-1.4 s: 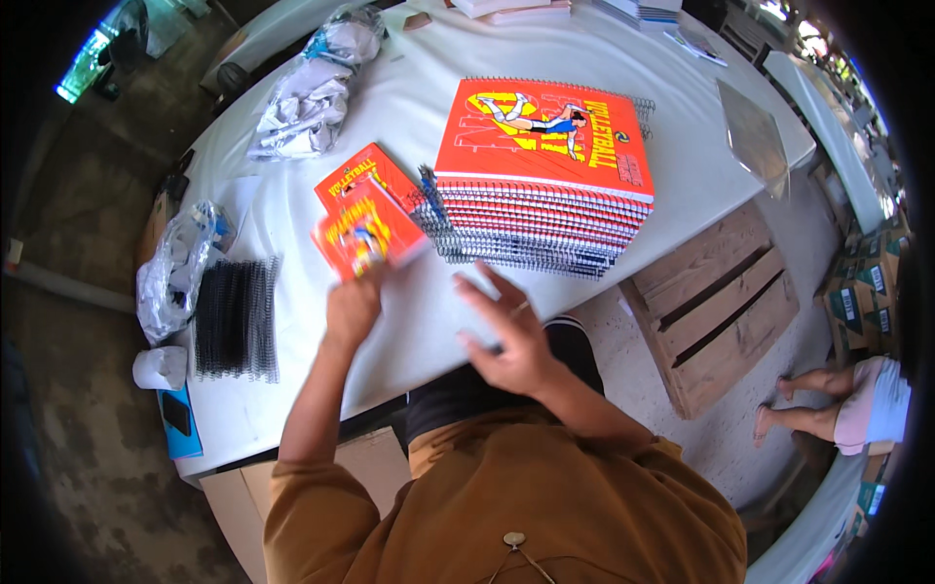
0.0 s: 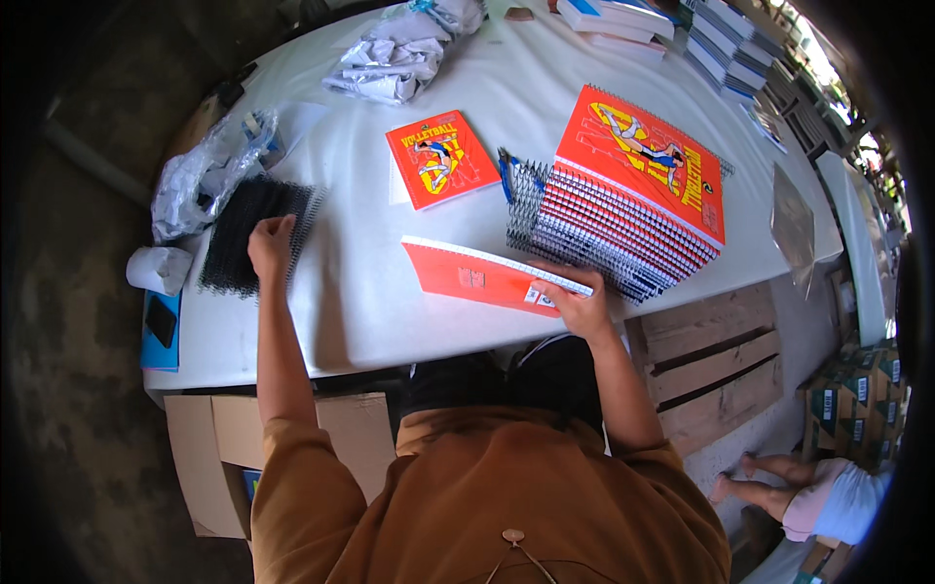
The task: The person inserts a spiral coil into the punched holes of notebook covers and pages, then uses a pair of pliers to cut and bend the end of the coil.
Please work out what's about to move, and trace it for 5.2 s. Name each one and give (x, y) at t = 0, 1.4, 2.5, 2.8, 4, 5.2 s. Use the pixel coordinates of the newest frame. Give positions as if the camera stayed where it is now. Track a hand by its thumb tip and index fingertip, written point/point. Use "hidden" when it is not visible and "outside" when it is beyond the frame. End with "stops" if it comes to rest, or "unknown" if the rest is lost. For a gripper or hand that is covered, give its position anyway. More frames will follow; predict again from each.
orange volleyball notebook: (489, 276) (497, 276) (494, 291) (476, 294) (490, 290) (491, 298)
black spiral coil: hidden (371, 232) (414, 256) (370, 223) (411, 251) (417, 256)
left hand: (288, 217)/(280, 221) (416, 244)/(409, 218) (418, 265)/(418, 241) (454, 311)/(412, 227) (404, 257)/(396, 254) (416, 266)/(411, 249)
right hand: (535, 286)/(528, 266) (542, 289)/(535, 268) (537, 310)/(523, 282) (526, 314)/(516, 283) (535, 308)/(528, 284) (528, 321)/(517, 286)

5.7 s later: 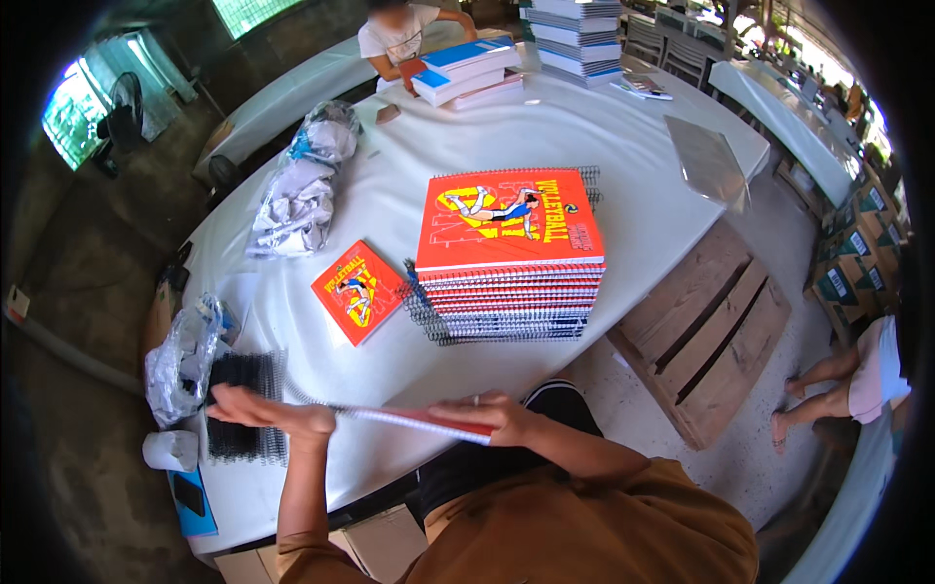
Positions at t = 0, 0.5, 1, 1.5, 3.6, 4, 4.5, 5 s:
orange volleyball notebook: (416, 420) (425, 401) (427, 391) (434, 397) (390, 409) (388, 414) (406, 418) (428, 411)
black spiral coil: (329, 409) (356, 382) (356, 375) (332, 368) (352, 387) (360, 399) (374, 396) (373, 383)
left hand: (359, 425)/(270, 390) (350, 380)/(342, 373) (353, 346)/(341, 365) (425, 425)/(361, 370) (482, 474)/(433, 413) (482, 457)/(398, 397) (450, 397)/(412, 341) (438, 382)/(440, 369)
right hand: (459, 429)/(433, 410) (462, 408)/(437, 388) (463, 401)/(445, 381) (475, 398)/(447, 378) (444, 422)/(425, 399) (439, 433)/(421, 405) (439, 414)/(429, 389) (443, 394)/(434, 386)

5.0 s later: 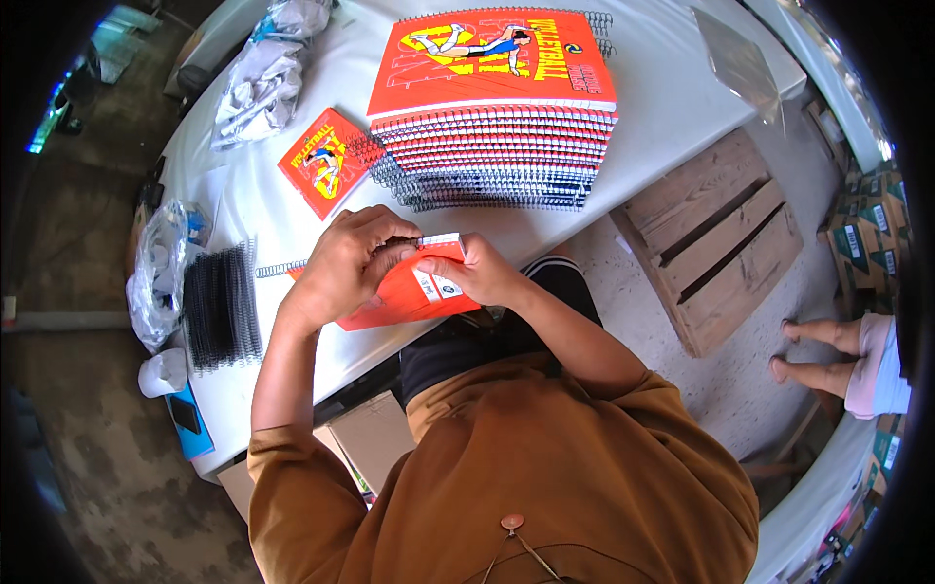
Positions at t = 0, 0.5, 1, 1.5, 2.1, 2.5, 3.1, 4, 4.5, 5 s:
orange volleyball notebook: (402, 288) (404, 290) (377, 272) (382, 268) (417, 286) (488, 50) stops
orange volleyball notebook: (327, 161) (327, 161) (327, 161) (327, 161) (327, 161) (327, 161) (321, 159) (385, 262) (397, 256) (393, 255)
black spiral coil: (336, 258) (345, 264) (365, 244) (372, 238) (407, 244) (492, 101) (474, 107) stops
left hand: (410, 253)/(412, 237) (421, 263)/(422, 244) (488, 366)/(449, 277) (479, 314)/(442, 240) (407, 266)/(374, 204) (412, 108)/(397, 78) (337, 150)/(324, 134) (325, 305)/(302, 273) (350, 289)/(352, 273) (232, 292)/(228, 295)
right hand: (419, 268)/(411, 258) (418, 275)/(413, 258) (420, 273)/(406, 242) (429, 262)/(422, 243) (462, 254)/(452, 214) (611, 115)/(599, 71) (627, 180)/(656, 126) (431, 255)/(427, 244) (419, 248)/(405, 226) (428, 243)/(414, 223)

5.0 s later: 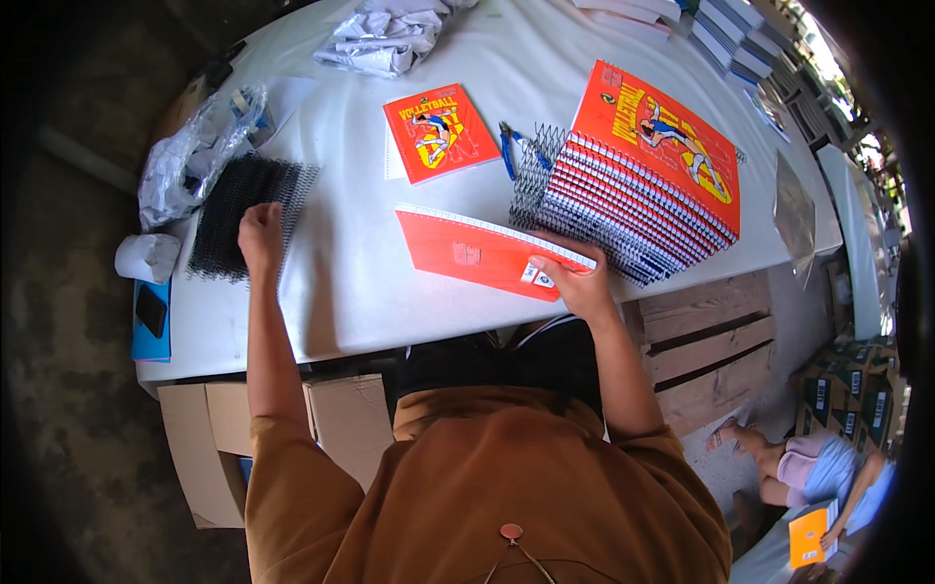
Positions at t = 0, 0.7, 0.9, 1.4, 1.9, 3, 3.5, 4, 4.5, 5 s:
orange volleyball notebook: (489, 253) (499, 254) (498, 255) (500, 262) (496, 268) (496, 264) (472, 275) (472, 296) (476, 297) (470, 315)
black spiral coil: hidden (387, 219) (352, 261) (345, 243) (325, 257) (369, 228) (394, 232) (385, 232) (370, 233) (398, 276)
left hand: (275, 206)/(267, 207) (388, 199)/(387, 242) (385, 195)/(384, 237) (411, 230)/(414, 215) (401, 230)/(407, 228) (404, 228)/(404, 207) (395, 245)/(396, 226) (414, 300)/(364, 234) (443, 318)/(379, 241) (446, 315)/(382, 237)
right hand: (530, 259)/(525, 235) (544, 265)/(539, 242) (545, 267)/(538, 244) (545, 273)/(540, 251) (542, 284)/(534, 260) (540, 284)/(532, 265) (514, 297)/(503, 267) (504, 310)/(497, 279) (503, 320)/(497, 292) (504, 319)/(497, 290)

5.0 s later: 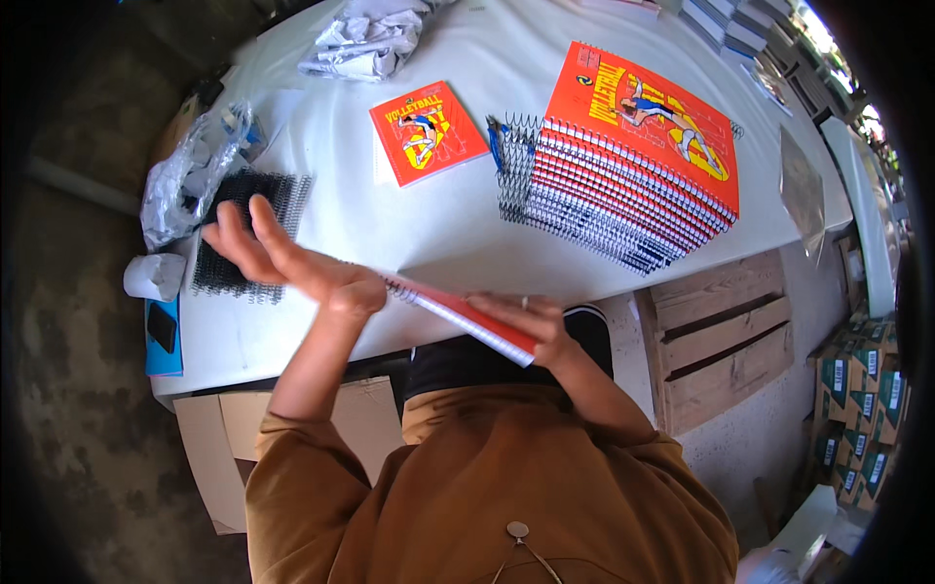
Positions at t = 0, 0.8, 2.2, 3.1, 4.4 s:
orange volleyball notebook: (460, 317) (470, 293) (423, 274) (547, 192) (646, 114)
black spiral coil: (383, 283) (386, 240) (435, 251) (569, 122) (663, 72)
left hand: (436, 318)/(362, 247) (486, 356)/(465, 292) (536, 331)/(530, 262) (398, 183)/(298, 141) (440, 174)/(432, 142)
right hand: (496, 319)/(485, 290) (496, 306)/(487, 280) (482, 316)/(480, 298) (666, 248)/(664, 186) (626, 300)/(642, 274)

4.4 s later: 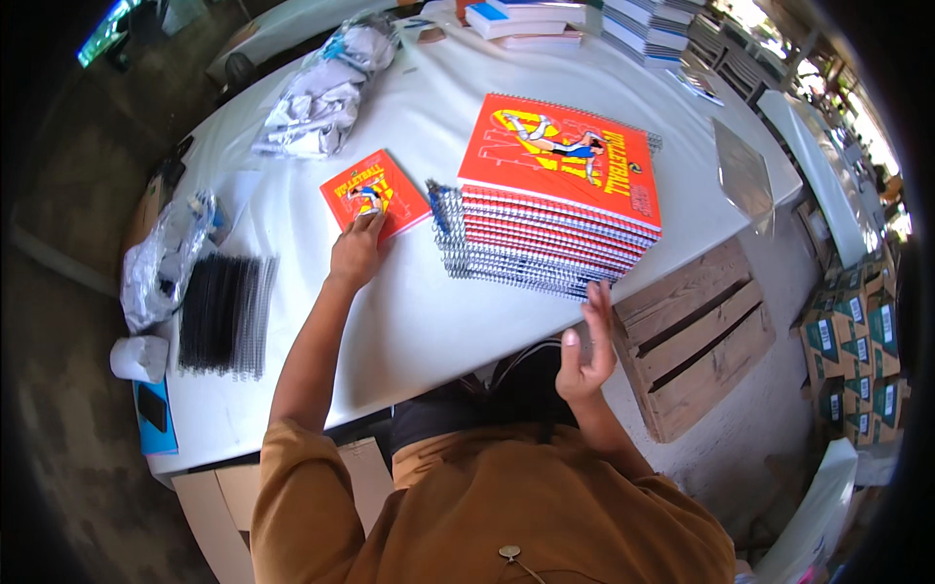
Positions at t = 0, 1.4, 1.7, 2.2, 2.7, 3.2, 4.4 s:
orange volleyball notebook: (374, 197) (356, 198) (392, 348) (433, 313) (435, 321) (449, 311) (453, 312)
left hand: (391, 242)/(380, 213) (342, 237)/(342, 223) (397, 389)/(399, 371) (342, 332)/(359, 315) (374, 340)/(379, 324) (246, 290)/(242, 297) (344, 302)/(341, 296)
right hand: (572, 331)/(582, 303) (489, 369)/(481, 341) (434, 392)/(413, 366) (473, 315)/(471, 307) (473, 323)/(469, 302) (492, 313)/(484, 297) (496, 320)/(484, 300)

